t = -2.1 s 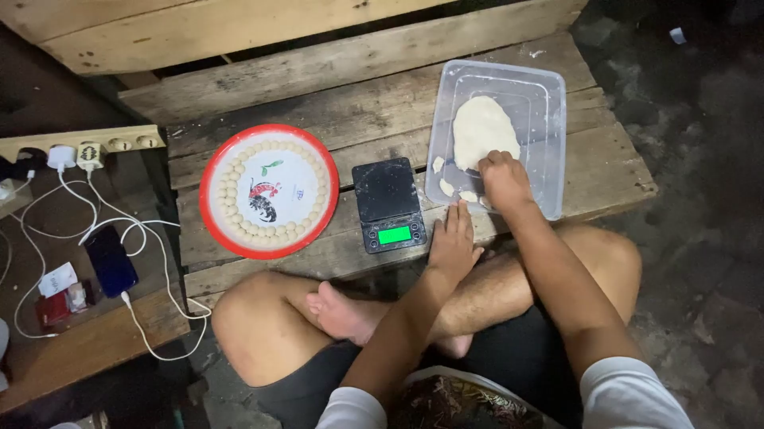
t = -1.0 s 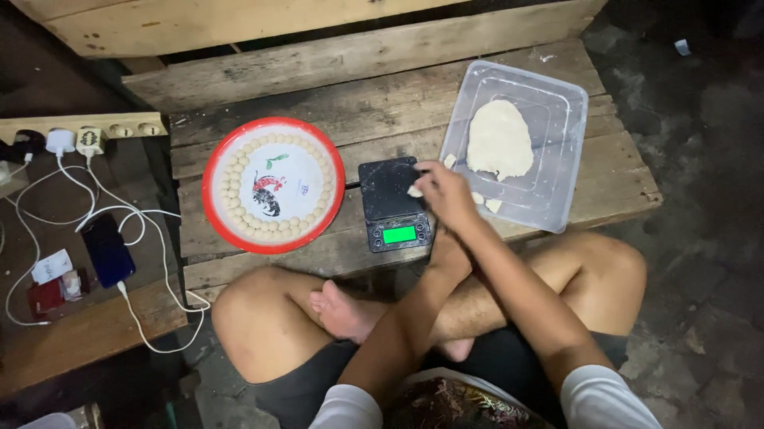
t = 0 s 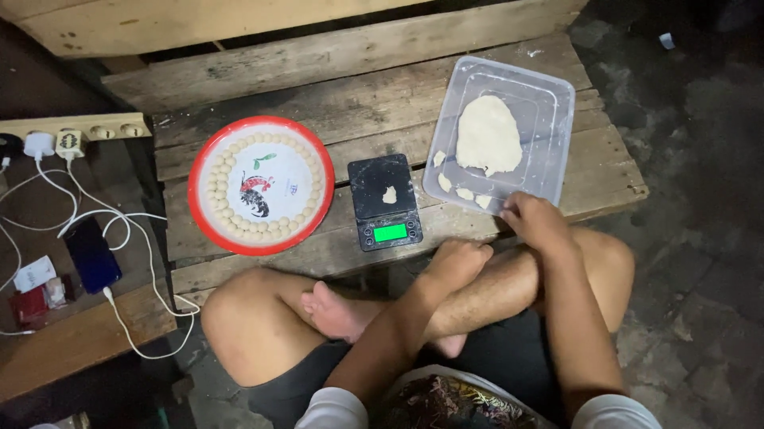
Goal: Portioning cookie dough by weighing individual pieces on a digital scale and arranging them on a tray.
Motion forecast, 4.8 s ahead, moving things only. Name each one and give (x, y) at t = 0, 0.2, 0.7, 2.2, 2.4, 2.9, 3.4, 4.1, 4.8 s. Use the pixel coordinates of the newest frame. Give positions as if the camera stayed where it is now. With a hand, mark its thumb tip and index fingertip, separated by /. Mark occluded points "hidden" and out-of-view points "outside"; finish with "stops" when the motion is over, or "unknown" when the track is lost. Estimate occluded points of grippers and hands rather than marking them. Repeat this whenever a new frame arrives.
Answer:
small piece of cookie dough: (389, 195) (389, 195) (389, 195) (399, 195) (399, 192) (402, 194) (408, 198) (432, 207) (473, 146)
left hand: (484, 255)/(481, 257) (482, 255)/(479, 256) (481, 257)/(475, 258) (400, 199)/(394, 196) (403, 199)/(397, 195) (410, 201)/(403, 193) (414, 206)/(410, 199) (434, 213)/(431, 203) (421, 205)/(421, 197)
right hand: (504, 215)/(508, 209) (497, 205)/(500, 198) (493, 194)/(492, 189) (409, 195)/(408, 191) (442, 166)/(437, 163) (501, 149)/(508, 146) (494, 156)/(500, 157) (435, 219)/(433, 211) (467, 155)/(472, 150)

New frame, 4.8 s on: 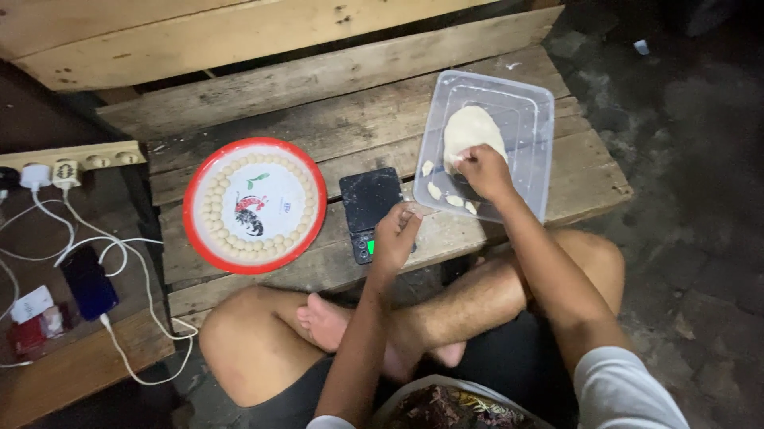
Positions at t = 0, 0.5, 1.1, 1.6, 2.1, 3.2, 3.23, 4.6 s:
small piece of cookie dough: (463, 156) (435, 141) (445, 145) stops
left hand: (416, 217)/(416, 210) (416, 217)/(415, 208) (424, 223)/(418, 210) (461, 236)/(460, 222) (455, 220)/(453, 209) (462, 230)/(452, 207) (462, 230)/(452, 206) (439, 207)/(438, 204)
right hand: (458, 166)/(462, 161) (439, 146)/(443, 143) (447, 149)/(446, 143) (502, 189)/(501, 177) (488, 175)/(492, 172) (497, 183)/(495, 181) (498, 184)/(496, 182) (451, 214)/(452, 197)

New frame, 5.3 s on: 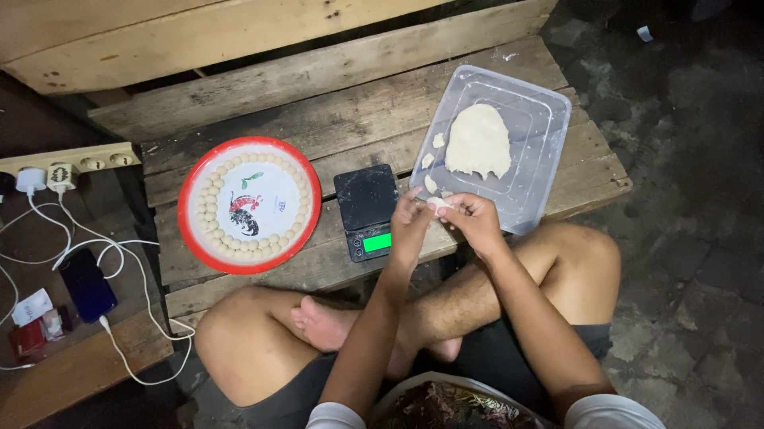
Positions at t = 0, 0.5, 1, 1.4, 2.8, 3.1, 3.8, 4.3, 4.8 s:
small piece of cookie dough: (437, 204) (443, 205) (438, 207) (441, 209) (369, 193) (364, 196) stops
left hand: (433, 206)/(423, 190) (445, 217)/(439, 204) (438, 216)/(437, 211) (442, 215)/(440, 208) (371, 200)/(359, 194) (366, 196)/(359, 196) (351, 182)/(348, 180) (352, 183)/(350, 180) (354, 188)/(351, 183)
right hand: (439, 213)/(442, 205) (445, 205)/(442, 202) (444, 210)/(436, 201) (439, 214)/(436, 212) (467, 192)/(452, 192) (467, 190)/(452, 192) (472, 186)/(474, 197) (477, 182)/(467, 189) (490, 158)/(491, 169)

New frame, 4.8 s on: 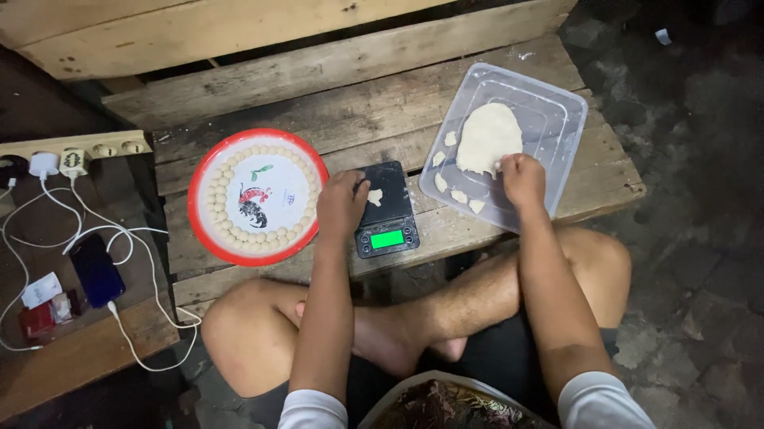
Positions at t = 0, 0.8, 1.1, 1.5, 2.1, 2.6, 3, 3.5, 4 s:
small piece of cookie dough: (375, 197) (374, 195) (385, 190) (409, 198) (386, 187) (383, 197) stops
left hand: (365, 184)/(362, 178) (373, 204)/(365, 196) (386, 196)/(380, 182) (405, 205)/(405, 195) (394, 193)/(389, 189) (383, 202)/(376, 200) (377, 191)/(373, 185) (377, 187)/(373, 179) (378, 187)/(374, 179)
right hand: (503, 157)/(503, 168) (468, 169)/(474, 162) (439, 193)/(443, 181) (415, 215)/(415, 207) (427, 204)/(424, 208) (458, 178)/(447, 186) (506, 162)/(493, 170) (510, 163)/(518, 169) (502, 162)/(501, 165)

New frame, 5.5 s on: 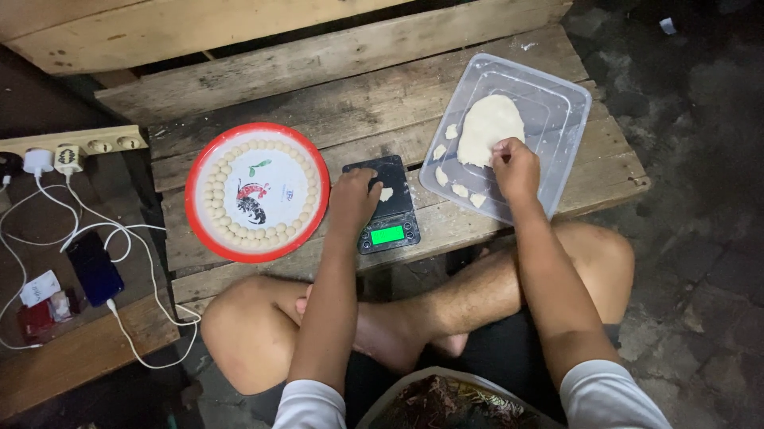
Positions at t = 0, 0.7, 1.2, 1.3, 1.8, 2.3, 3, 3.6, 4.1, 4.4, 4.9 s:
small piece of cookie dough: (386, 193) (387, 194) (408, 202) (408, 200) (384, 188) (385, 197) stops
left hand: (378, 186)/(375, 176) (386, 196)/(381, 194) (407, 209)/(409, 198) (413, 207)/(414, 196) (386, 191)/(386, 187) (379, 192)/(380, 188) (370, 172)/(367, 167) (371, 177)/(368, 171) (375, 185)/(373, 179) stops
right hand: (496, 159)/(497, 152) (454, 172)/(452, 170) (420, 205)/(420, 201) (421, 205)/(422, 200) (507, 153)/(506, 154) (496, 151)/(507, 147) (489, 153)/(494, 159) (514, 144)/(498, 161) (519, 142)/(502, 160) (534, 157)/(537, 156) (501, 175)/(501, 174)

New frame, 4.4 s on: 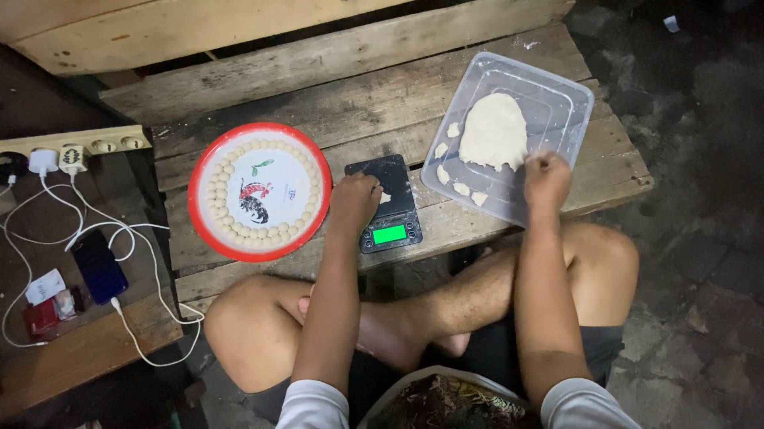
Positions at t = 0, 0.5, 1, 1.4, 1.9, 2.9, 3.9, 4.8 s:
left hand: (377, 189)/(376, 187) (377, 189)/(376, 185) (368, 185)/(367, 174) (362, 186)/(366, 173) (364, 185)/(365, 176) (363, 195)/(367, 183) (373, 194)/(370, 186) (378, 203)/(373, 195)
right hand: (534, 156)/(537, 156) (501, 175)/(501, 174) (445, 181)/(443, 181) (380, 193)/(385, 192) (434, 199)/(442, 193) (491, 181)/(480, 181) (477, 183)/(470, 181) (464, 190)/(461, 188)

